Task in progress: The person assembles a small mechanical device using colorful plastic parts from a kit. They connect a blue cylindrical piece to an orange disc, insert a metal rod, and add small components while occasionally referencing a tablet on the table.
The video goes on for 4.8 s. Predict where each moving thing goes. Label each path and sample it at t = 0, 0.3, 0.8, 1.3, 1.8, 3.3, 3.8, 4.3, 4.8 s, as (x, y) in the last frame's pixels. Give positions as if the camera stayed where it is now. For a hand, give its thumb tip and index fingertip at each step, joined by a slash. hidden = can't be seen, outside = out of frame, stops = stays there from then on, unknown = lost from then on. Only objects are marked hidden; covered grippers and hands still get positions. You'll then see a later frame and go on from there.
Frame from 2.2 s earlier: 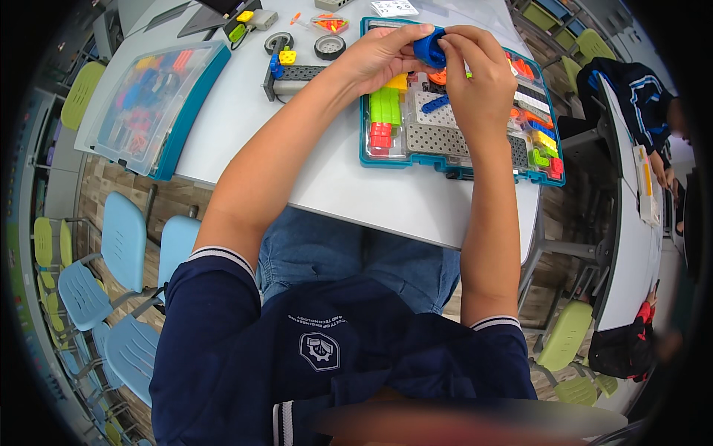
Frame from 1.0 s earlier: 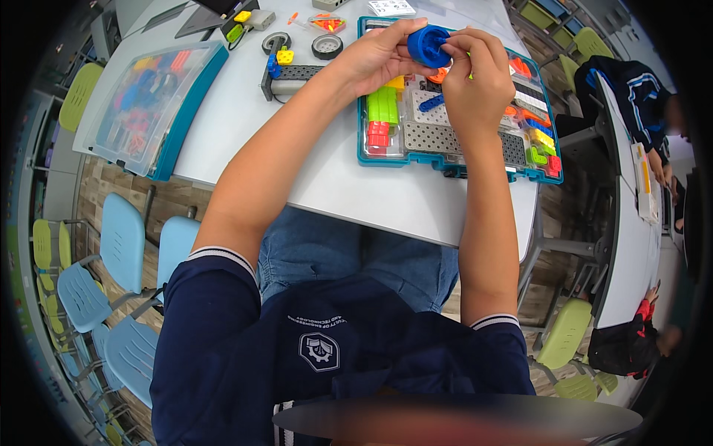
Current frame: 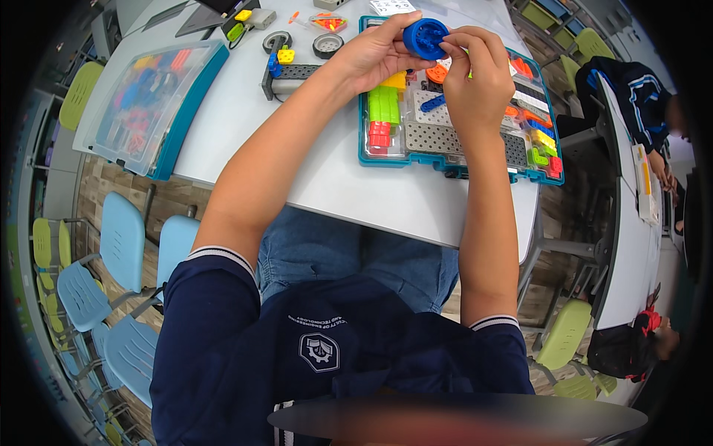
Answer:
blue cylindrical piece: (426, 38) (427, 39) (428, 35) (424, 32) (431, 36) (426, 37) (428, 31) (416, 20) (424, 28)
orange disc: (437, 72) (437, 72) (437, 72) (437, 72) (437, 72) (437, 72) (437, 72) (439, 72) (449, 29)
left hand: (413, 12)/(429, 33) (416, 13)/(432, 31) (414, 11)/(430, 27) (416, 12)/(427, 25) (422, 14)/(436, 27) (417, 16)/(432, 27) (414, 12)/(429, 23) (391, 2)/(413, 12) (401, 7)/(419, 22)
right hand: (449, 45)/(450, 40) (447, 49)/(447, 43) (446, 45)/(448, 38) (432, 45)/(432, 35) (446, 46)/(443, 40) (437, 43)/(435, 37) (445, 35)/(448, 20) (430, 77)/(446, 62) (434, 39)/(460, 19)

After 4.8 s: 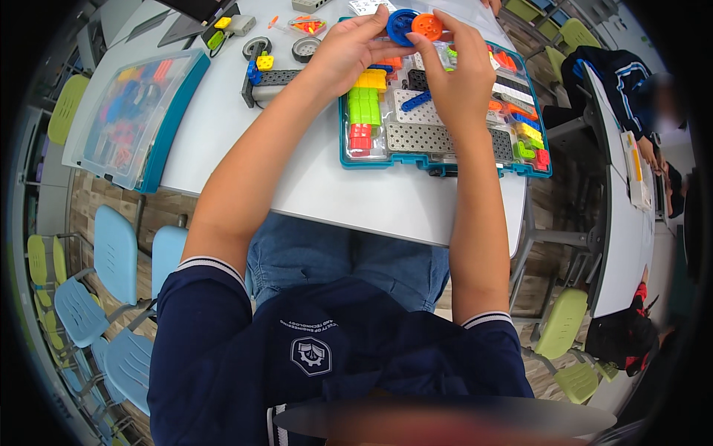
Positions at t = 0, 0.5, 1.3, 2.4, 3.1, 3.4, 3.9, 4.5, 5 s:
orange disc: (427, 27) (417, 33) (416, 34) (410, 36) (411, 35) (408, 31) (414, 26) (406, 20) (406, 22)
left hand: (379, 7)/(398, 20) (390, 11)/(406, 27) (411, 33)/(415, 32) (407, 36)/(409, 35) (407, 35)/(409, 35) (405, 33)/(409, 33) (402, 23)/(418, 29) (392, 15)/(408, 21) (389, 14)/(408, 22)
right hand: (413, 37)/(439, 16) (404, 42)/(427, 20) (410, 43)/(422, 21) (405, 44)/(417, 22) (404, 44)/(417, 23) (396, 48)/(417, 19) (399, 45)/(431, 10) (640, 332)/(593, 313) (642, 352)/(603, 348)

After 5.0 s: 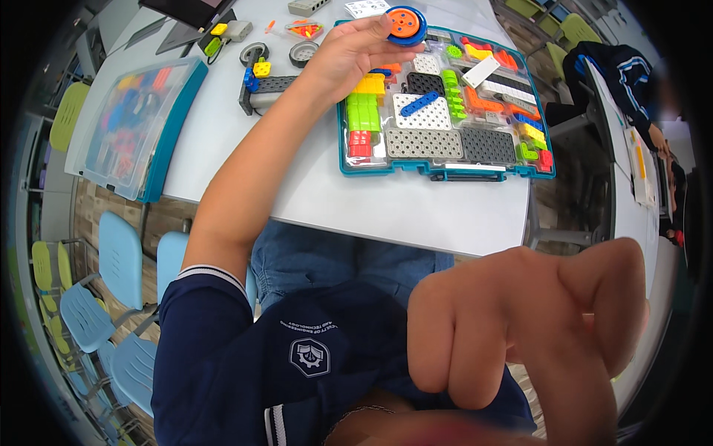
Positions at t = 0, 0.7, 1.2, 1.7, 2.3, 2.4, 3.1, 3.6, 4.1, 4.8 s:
blue cylindrical piece: (404, 27) (402, 25) (402, 26) (407, 31) (420, 46) (422, 46) (432, 45) (426, 48) stops
orange disc: (403, 23) (399, 22) (400, 23) (407, 27) (422, 44) (422, 44) (430, 39) (424, 43) (422, 47) (420, 49)
left hand: (385, 15)/(406, 23) (376, 15)/(396, 22) (378, 15)/(398, 24) (390, 21)/(405, 27) (407, 39)/(412, 38) (410, 44)/(412, 43) (217, 5)/outside (212, 11)/(206, 2) stops
right hand: (638, 369)/(597, 369) (646, 365)/(608, 365) (655, 341)/(618, 326) (415, 55)/(438, 26) (404, 68)/(423, 25) (406, 66)/(427, 27) (412, 56)/(440, 28) (411, 64)/(435, 32) (411, 65)/(432, 35) (411, 67)/(430, 36)

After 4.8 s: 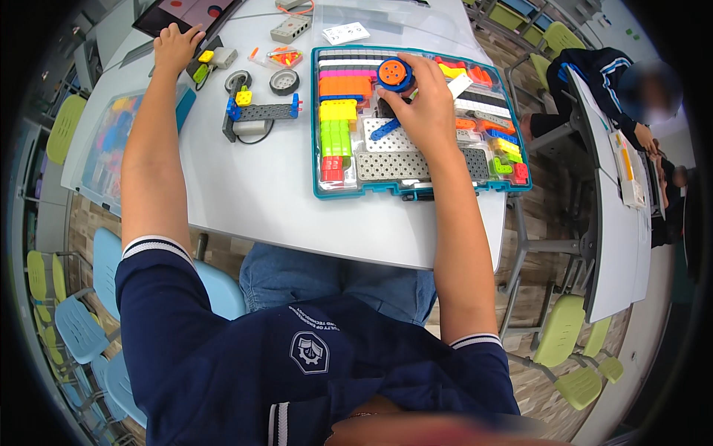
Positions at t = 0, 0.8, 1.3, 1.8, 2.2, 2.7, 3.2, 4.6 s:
blue cylindrical piece: (394, 76) (393, 77) (392, 77) (393, 78) (394, 77) (394, 77) (392, 77) (378, 83)
orange disc: (391, 72) (390, 72) (389, 73) (389, 73) (390, 73) (391, 72) (390, 74) (374, 79)
left hand: (201, 35)/(196, 25) (189, 27)/(179, 19) (192, 33)/(184, 25) (193, 41)/(194, 26) (203, 27)/(196, 23) (272, 47)/(271, 42) (273, 51)/(274, 47) (99, 199)/(108, 186)
right hand: (383, 92)/(401, 60) (382, 92)/(400, 61) (382, 95)/(398, 61) (382, 95)/(398, 61) (383, 95)/(398, 61) (382, 94)/(398, 60) (382, 94)/(397, 61) (368, 100)/(379, 63)

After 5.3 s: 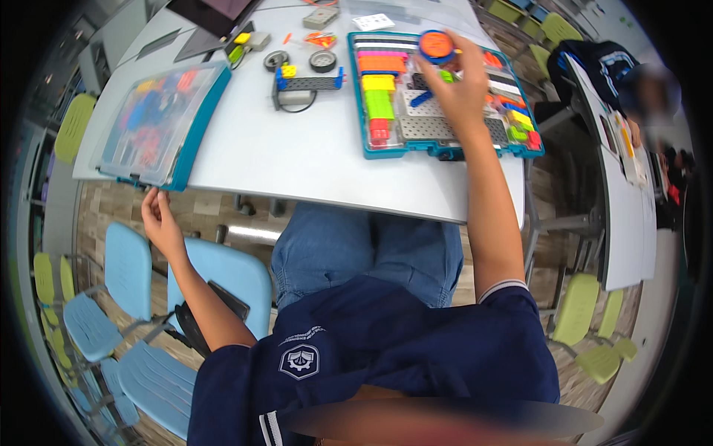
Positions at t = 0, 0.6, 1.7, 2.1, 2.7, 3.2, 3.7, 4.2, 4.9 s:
blue cylindrical piece: (437, 48) (357, 90) (510, 59) (510, 59) (510, 59) (513, 60) (514, 60) (496, 53) (451, 54)
orange disc: (436, 43) (356, 86) (515, 56) (515, 56) (515, 56) (518, 58) (519, 58) (494, 48) (442, 51)
thin metal rod: hidden hidden hidden hidden hidden hidden hidden (418, 18) (414, 41)
left hand: (157, 196)/(154, 189) (154, 180)/(138, 179) (473, 63)/(464, 57) (470, 63)/(466, 59) (468, 65)/(463, 59) (464, 60)/(459, 56) (460, 62)/(457, 51) (391, 24)/(389, 21) (379, 38)/(384, 35)
right hand: (413, 61)/(439, 32) (348, 109)/(362, 71) (495, 49)/(517, 57) (494, 49)/(517, 57) (494, 50)/(516, 58) (497, 50)/(518, 59) (498, 50)/(519, 60) (479, 56)/(504, 41) (434, 65)/(450, 33)

